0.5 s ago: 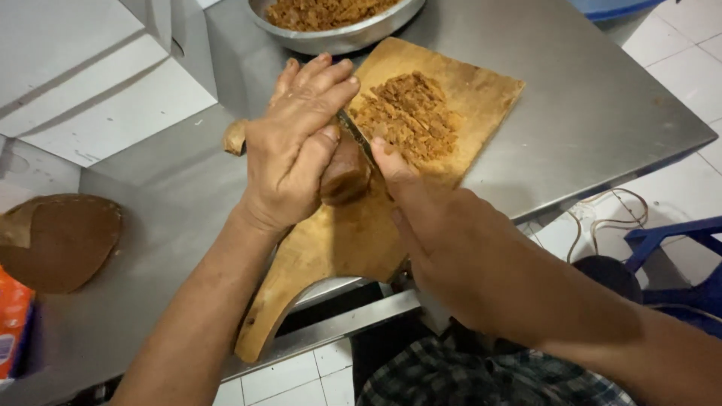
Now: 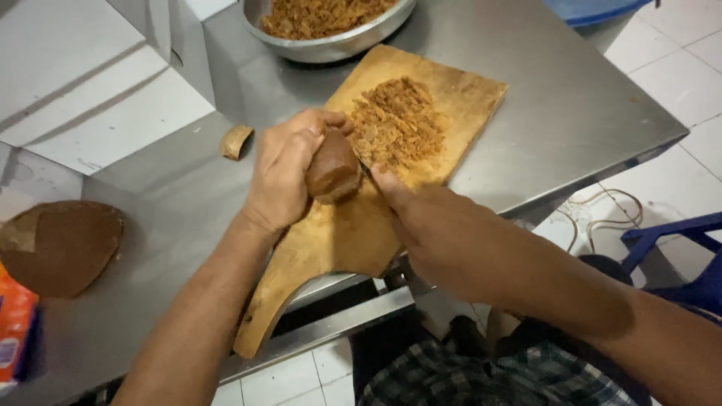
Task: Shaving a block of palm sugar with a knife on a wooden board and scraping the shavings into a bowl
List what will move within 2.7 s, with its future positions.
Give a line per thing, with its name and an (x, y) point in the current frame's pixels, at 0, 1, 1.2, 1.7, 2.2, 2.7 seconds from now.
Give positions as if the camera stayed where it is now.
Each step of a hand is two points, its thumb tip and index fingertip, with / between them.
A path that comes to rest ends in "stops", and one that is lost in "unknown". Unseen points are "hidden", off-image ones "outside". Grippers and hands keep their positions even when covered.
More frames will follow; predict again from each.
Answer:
kitchen knife: (370, 171) (364, 143) (367, 147) (374, 170) (372, 177) (365, 179)
left hand: (313, 128)/(345, 125) (334, 125)/(360, 82) (335, 129)/(367, 89) (319, 131)/(362, 107) (320, 134)/(351, 118) (323, 127)/(319, 160)
right hand: (404, 225)/(377, 169) (398, 217)/(376, 138) (398, 220)/(378, 140) (418, 232)/(383, 168) (390, 229)/(371, 189) (415, 234)/(374, 173)

